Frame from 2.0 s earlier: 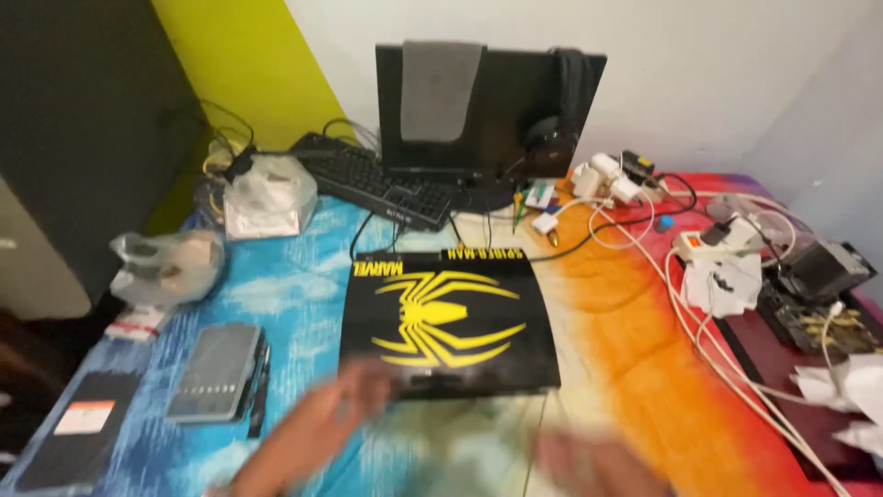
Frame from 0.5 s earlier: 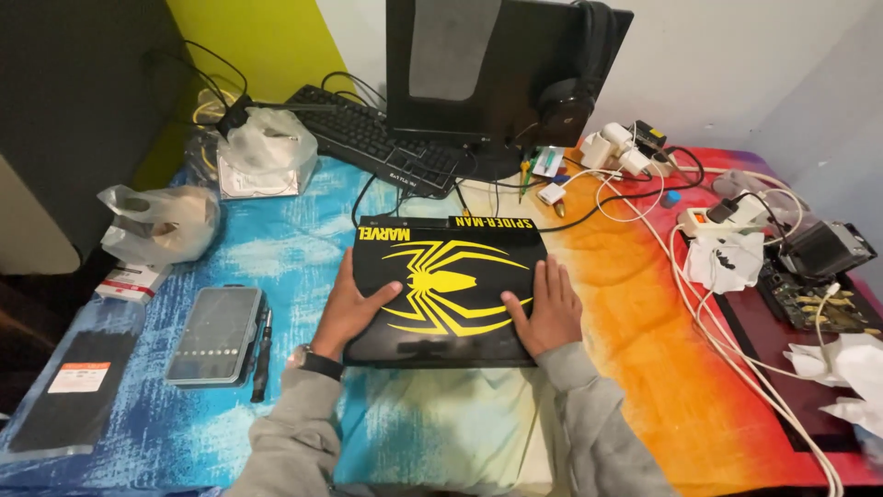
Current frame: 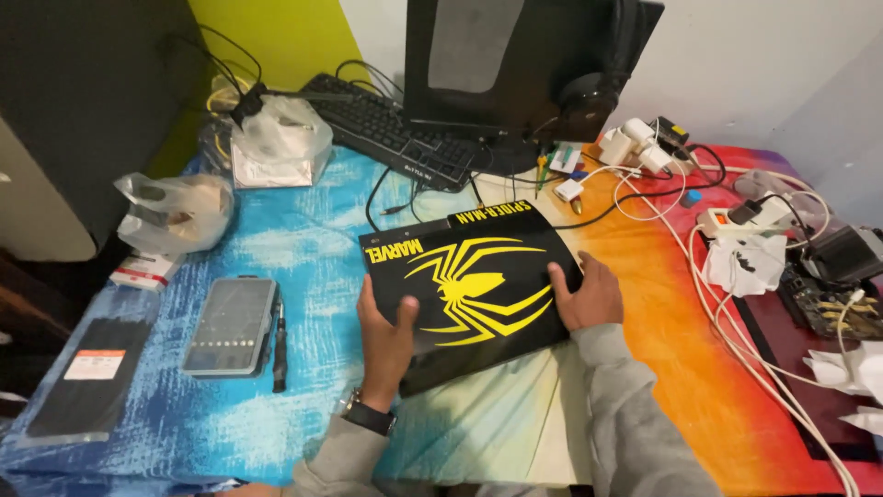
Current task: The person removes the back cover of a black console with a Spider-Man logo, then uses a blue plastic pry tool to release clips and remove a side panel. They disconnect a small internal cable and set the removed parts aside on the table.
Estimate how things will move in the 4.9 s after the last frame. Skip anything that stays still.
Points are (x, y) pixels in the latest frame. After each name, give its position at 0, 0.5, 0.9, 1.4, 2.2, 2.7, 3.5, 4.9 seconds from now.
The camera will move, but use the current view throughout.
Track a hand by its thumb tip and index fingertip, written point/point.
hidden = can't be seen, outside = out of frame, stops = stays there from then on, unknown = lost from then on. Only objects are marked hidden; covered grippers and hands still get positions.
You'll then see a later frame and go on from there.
black game console: (472, 297) (477, 298) (494, 301) (524, 295) (499, 281) (493, 291) (494, 301) (482, 275)
black cover with spider logo: (473, 298) (480, 297) (508, 292) (546, 268) (499, 281) (493, 294) (494, 300) (468, 271)
left hand: (413, 300)/(367, 279) (375, 246)/(376, 263) (417, 249)/(410, 280) (455, 258)/(429, 270) (411, 203)/(419, 216) (419, 214)/(423, 232) (397, 321)/(389, 305) (411, 181)/(411, 192)
right hand: (549, 268)/(582, 255) (562, 292)/(578, 301) (590, 245)/(608, 261) (584, 239)/(596, 260) (592, 320)/(600, 333) (574, 345)/(594, 355) (583, 249)/(571, 249) (546, 343)/(552, 352)

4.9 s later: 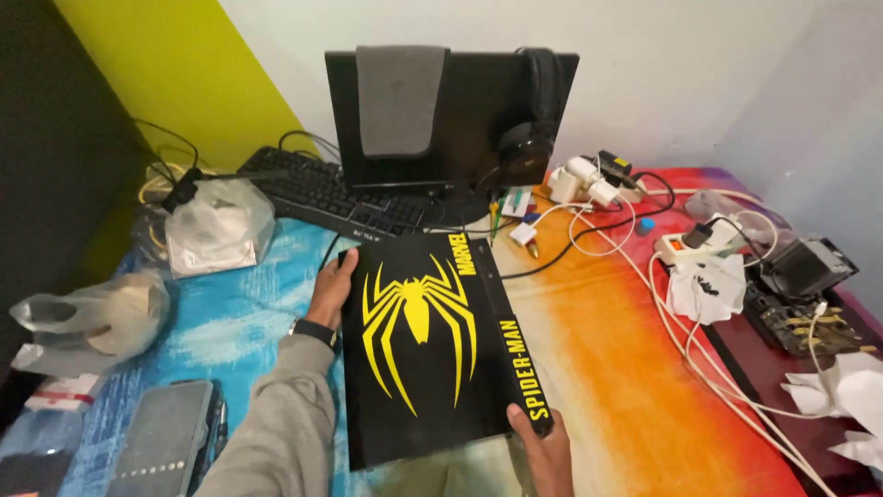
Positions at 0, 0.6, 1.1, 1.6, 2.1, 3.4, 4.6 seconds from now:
black game console: (436, 345) (435, 344) (433, 345) (430, 348) (429, 348) (444, 342) (419, 362)
black cover with spider logo: (421, 342) (425, 336) (426, 332) (424, 335) (422, 336) (436, 336) (419, 362)
left hand: (356, 251)/(360, 259) (401, 370)/(352, 334) (389, 412)/(339, 366) (384, 406)/(340, 360) (382, 397)/(339, 363) (419, 423)/(355, 349) (300, 356)/(308, 353)
right hand: (514, 409)/(524, 415) (502, 395)/(532, 369) (499, 368)/(517, 335) (487, 395)/(508, 344) (487, 393)/(503, 347) (513, 432)/(559, 386) (550, 315)/(533, 321)

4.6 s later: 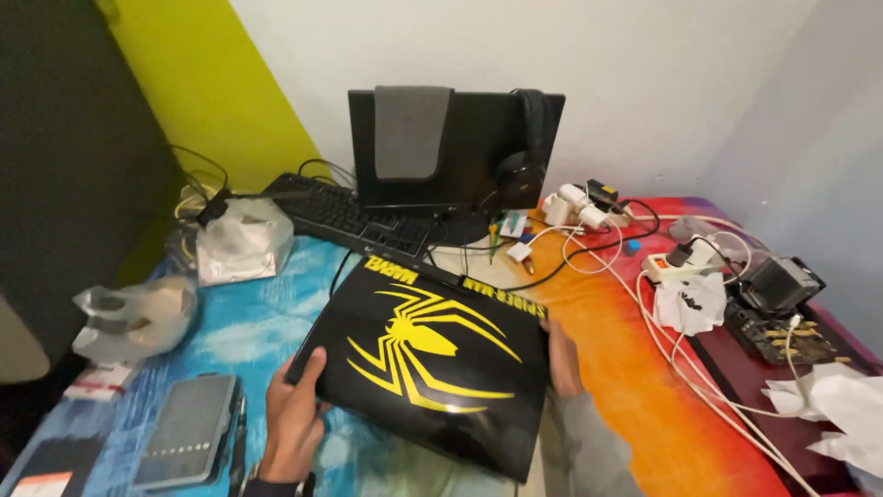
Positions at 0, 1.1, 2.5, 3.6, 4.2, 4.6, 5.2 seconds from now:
black game console: (425, 359) (423, 378) stops
left hand: (319, 347)/(324, 348) (316, 359)/(339, 372) (344, 336)/(333, 349) (349, 327)/(351, 353) (352, 335)/(352, 350) (349, 345)/(352, 345) (336, 338)/(347, 348)
right hand: (545, 319)/(529, 326) (500, 330)/(502, 347) (520, 343)/(529, 348) (513, 328)/(527, 355) (516, 329)/(534, 356) (509, 330)/(532, 349) (519, 330)/(525, 312)

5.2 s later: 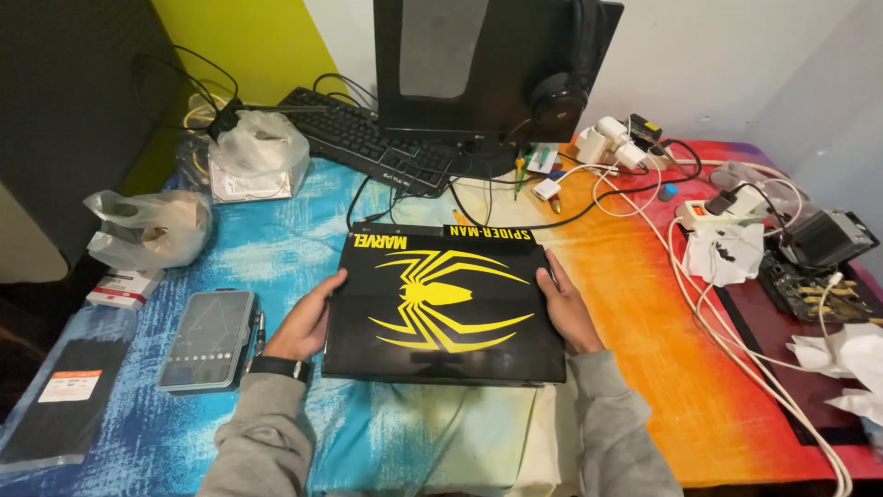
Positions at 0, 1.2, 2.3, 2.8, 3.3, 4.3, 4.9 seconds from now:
black game console: (444, 304) (446, 304) (462, 321) (462, 321) (462, 321) (462, 321) (436, 315)
black cover with spider logo: (444, 304) (442, 304) (453, 277) (539, 254) (718, 308) (635, 287) (643, 284)
left hand: (351, 263)/(362, 274) (351, 258)/(361, 273) (333, 247)/(343, 238) (436, 197)/(440, 144) (669, 275)/(684, 287) (432, 287)/(427, 267) (351, 273)/(342, 260)
right hand: (541, 268)/(547, 251) (503, 278)/(522, 289) (574, 253)/(571, 238) (687, 384)/(637, 343) (705, 420)/(679, 380) (630, 376)/(627, 338) (523, 282)/(530, 266)

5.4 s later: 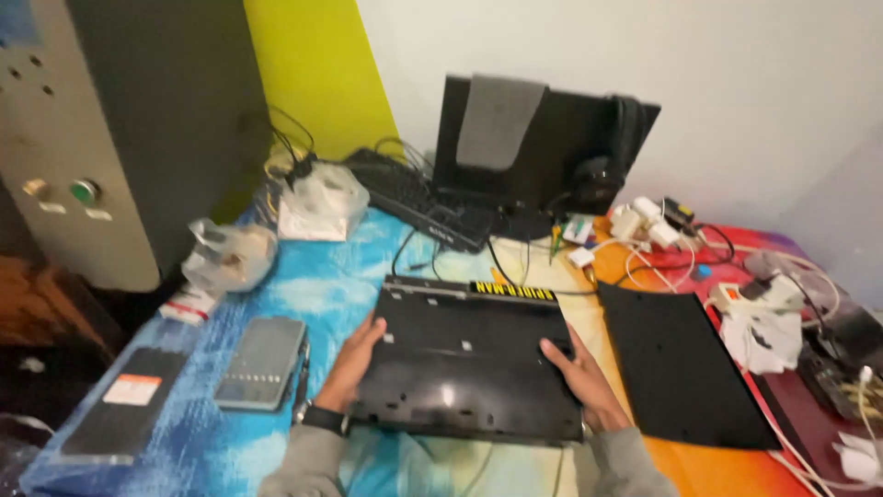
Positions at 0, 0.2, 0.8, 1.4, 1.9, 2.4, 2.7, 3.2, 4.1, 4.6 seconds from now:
black game console: (466, 359) (460, 358) (467, 357) (460, 364) (444, 367) (449, 362) stops
gray plastic tool case: (262, 363) (262, 363) (262, 363) (262, 363) (262, 363) (262, 363) (270, 361) (255, 328) (501, 340) (494, 345)
left hand: (380, 322)/(375, 308) (383, 318)/(375, 306) (394, 320)/(380, 303) (397, 437)/(349, 356) (378, 432)/(351, 372) (250, 412)/(244, 408) (301, 415)/(249, 364) (250, 334)/(243, 326) (479, 327)/(474, 310) (450, 285)/(458, 279)
right hand: (544, 341)/(549, 318) (522, 339)/(544, 315) (524, 336)/(548, 318) (538, 377)/(554, 351) (486, 375)/(493, 350) (288, 412)/(278, 394) (298, 374)/(299, 360) (275, 345)/(294, 326) (509, 346)/(527, 349) (511, 390)/(533, 357)

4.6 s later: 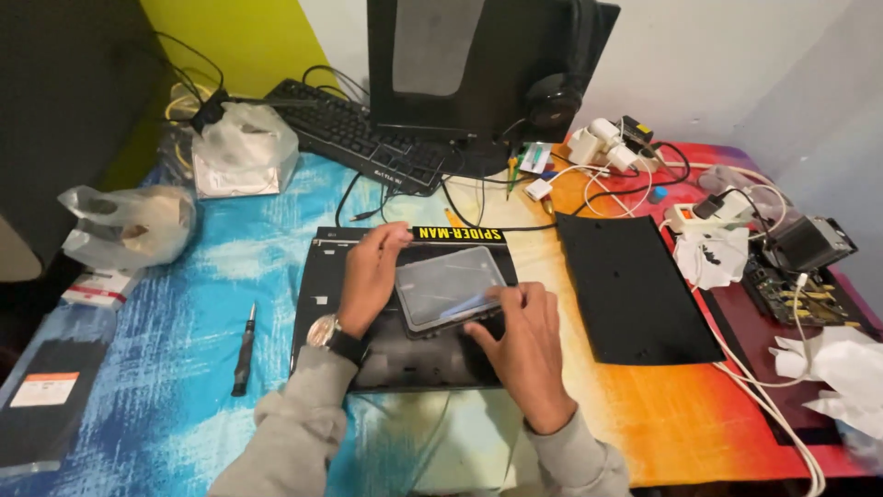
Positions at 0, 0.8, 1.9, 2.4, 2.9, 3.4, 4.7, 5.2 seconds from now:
blue plastic pry tool: hidden hidden (462, 316) (461, 322) (460, 325) (512, 270) (564, 283) (568, 279)
left hand: (397, 231)/(406, 224) (428, 332)/(415, 248) (444, 331)/(420, 240) (447, 345)/(418, 245) (446, 348)/(417, 247) (442, 335)/(415, 244) (443, 338)/(385, 240) (444, 338)/(397, 249)
right hand: (471, 332)/(492, 297) (452, 317)/(446, 290) (495, 244)/(503, 245) (486, 325)/(485, 322) (484, 328)/(489, 324) (508, 292)/(500, 270) (555, 285)/(549, 281) (570, 278)/(560, 290)

